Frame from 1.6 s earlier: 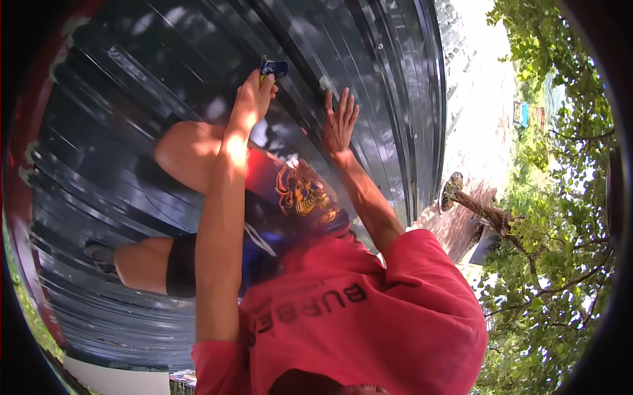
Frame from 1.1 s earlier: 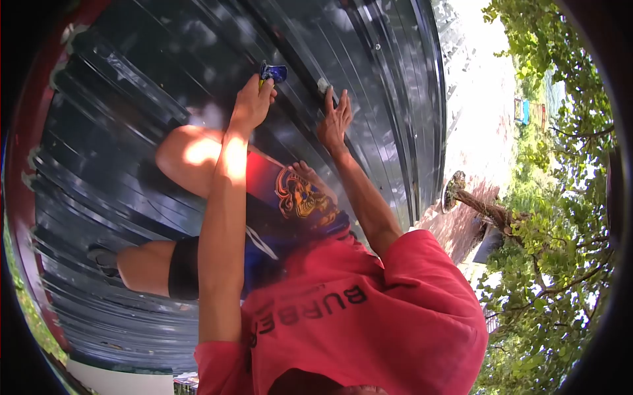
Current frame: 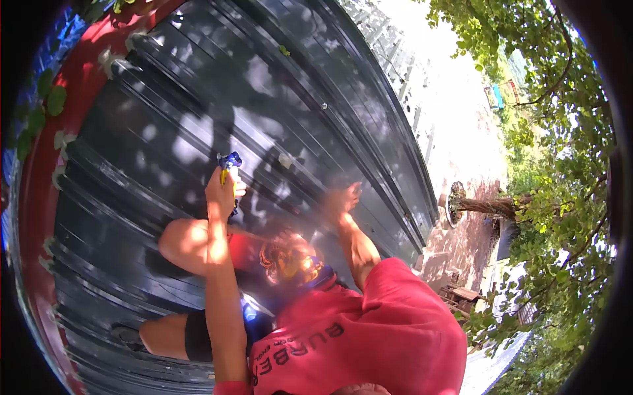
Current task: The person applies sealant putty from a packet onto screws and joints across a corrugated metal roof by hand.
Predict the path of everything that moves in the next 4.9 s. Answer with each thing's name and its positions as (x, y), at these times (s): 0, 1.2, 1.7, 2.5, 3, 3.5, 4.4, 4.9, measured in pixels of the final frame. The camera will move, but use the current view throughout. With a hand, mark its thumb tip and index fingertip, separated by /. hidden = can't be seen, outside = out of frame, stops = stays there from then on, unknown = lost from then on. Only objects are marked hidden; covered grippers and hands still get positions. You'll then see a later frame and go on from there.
blue and yellow sealant packet: (228, 165) (236, 168) (242, 170) (241, 174) (245, 176) (244, 175) (239, 171) (240, 170)
right hand: (338, 188)/(359, 180) (262, 153)/(256, 143) (249, 166)/(263, 131) (252, 172)/(245, 150) (253, 168)/(243, 162) (264, 161)/(251, 157) (333, 106)/(325, 100) (335, 111)/(326, 100)

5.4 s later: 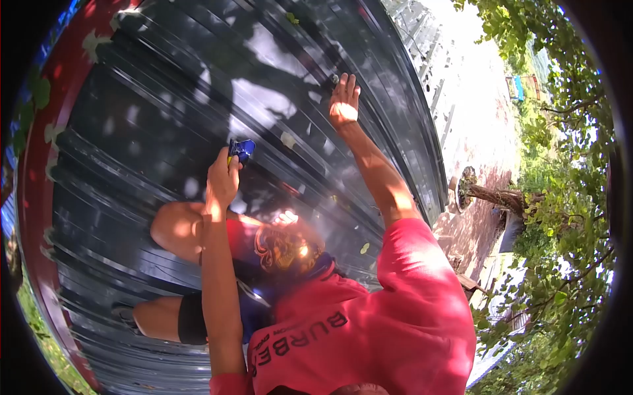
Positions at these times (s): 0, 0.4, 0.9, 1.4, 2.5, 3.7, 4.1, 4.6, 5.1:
right hand: (336, 96)/(340, 83) (346, 89)/(339, 74) (341, 97)/(332, 76) (335, 106)/(340, 79) (337, 102)/(334, 81) (339, 99)/(336, 77) (339, 102)/(337, 80) (326, 109)/(333, 83) (344, 106)/(354, 81)

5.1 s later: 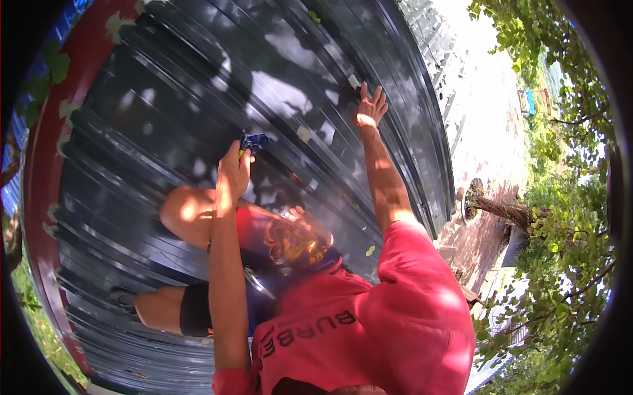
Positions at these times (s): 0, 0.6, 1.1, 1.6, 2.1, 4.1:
blue and yellow sealant packet: (250, 144) (73, 259) (99, 297) (109, 253) (101, 311) hidden
left hand: (248, 149)/(247, 148) (73, 256)/(71, 242) (104, 302)/(102, 291) (124, 272)/(116, 259) (116, 323)/(122, 317) unknown
right hand: (360, 106)/(371, 82) (292, 112)/(320, 85) (99, 245)/(74, 200) (105, 256)/(89, 204) (129, 216)/(103, 218) unknown

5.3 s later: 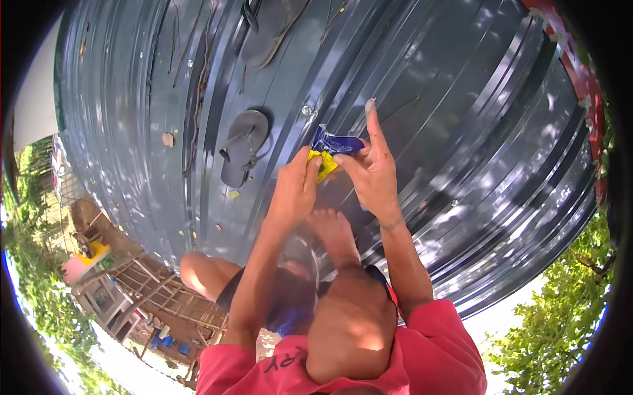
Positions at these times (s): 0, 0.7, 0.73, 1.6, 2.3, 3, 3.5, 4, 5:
blue and yellow sealant packet: (329, 152) (340, 157) (341, 157) (328, 173) (327, 182) (338, 182) (432, 209) (431, 207) (426, 209)
left hand: (317, 158)/(316, 162) (328, 162)/(328, 156) (329, 162)/(329, 156) (316, 167)/(315, 174) (312, 170)/(307, 173) (334, 180)/(329, 176) (427, 204)/(428, 196) (425, 200)/(425, 194) (421, 203)/(422, 196)
right hand: (339, 155)/(372, 109) (344, 154)/(375, 115) (345, 155)/(376, 116) (330, 174)/(340, 132) (352, 188)/(340, 166) (461, 220)/(464, 201) (456, 225)/(463, 203) (448, 231)/(460, 211) (457, 227)/(465, 202)

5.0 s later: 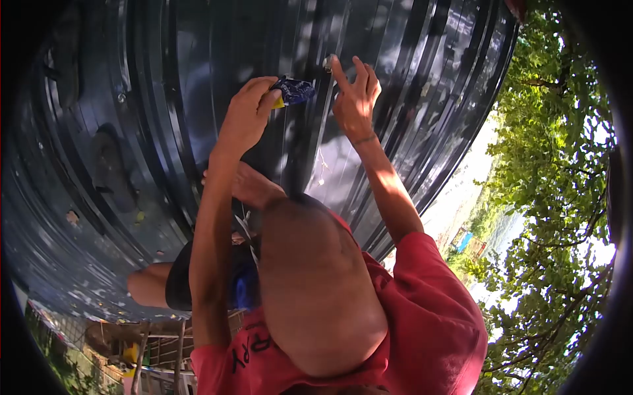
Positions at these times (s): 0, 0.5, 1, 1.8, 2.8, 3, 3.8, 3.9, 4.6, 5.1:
blue and yellow sealant packet: (289, 93) (290, 94) (286, 101) (282, 99) (283, 99) (284, 98) (280, 100) (279, 100) (271, 107) (266, 105)
left hand: (276, 90)/(276, 84) (276, 92)/(276, 86) (274, 99)/(274, 92) (269, 97)/(269, 91) (269, 98)/(270, 88) (270, 97)/(270, 89) (267, 101)/(266, 98) (267, 102)/(265, 102) (263, 108)/(261, 108) (257, 107)/(256, 108)
right hand: (350, 91)/(334, 60) (330, 107)/(336, 71) (341, 102)/(325, 73) (342, 104)/(328, 76) (345, 97)/(331, 69) (348, 93)/(332, 65) (346, 103)/(336, 70) (342, 104)/(333, 71) (345, 110)/(336, 78) (337, 108)/(325, 76)

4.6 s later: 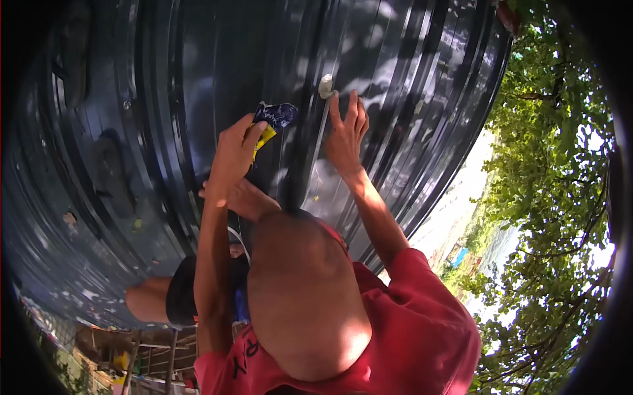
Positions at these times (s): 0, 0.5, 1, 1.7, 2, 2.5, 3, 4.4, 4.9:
blue and yellow sealant packet: (270, 122) (266, 120) (269, 118) (244, 122) (166, 165) (104, 224) (87, 258) (107, 241) (117, 245)
left hand: (263, 123)/(261, 123) (257, 123)/(256, 124) (259, 120)/(257, 121) (234, 124)/(236, 127) (165, 171)/(169, 177) (102, 233)/(103, 227) (89, 269)/(81, 257) (107, 252)/(106, 245) (116, 257)/(114, 247)
right hand: (341, 127)/(333, 96) (333, 125)/(323, 94) (341, 127)/(332, 91) (433, 17)/(480, 6) (205, 90)/(165, 76) (146, 84)/(115, 107) (144, 116)/(142, 102) (148, 116)/(141, 104) (139, 91)/(124, 101)

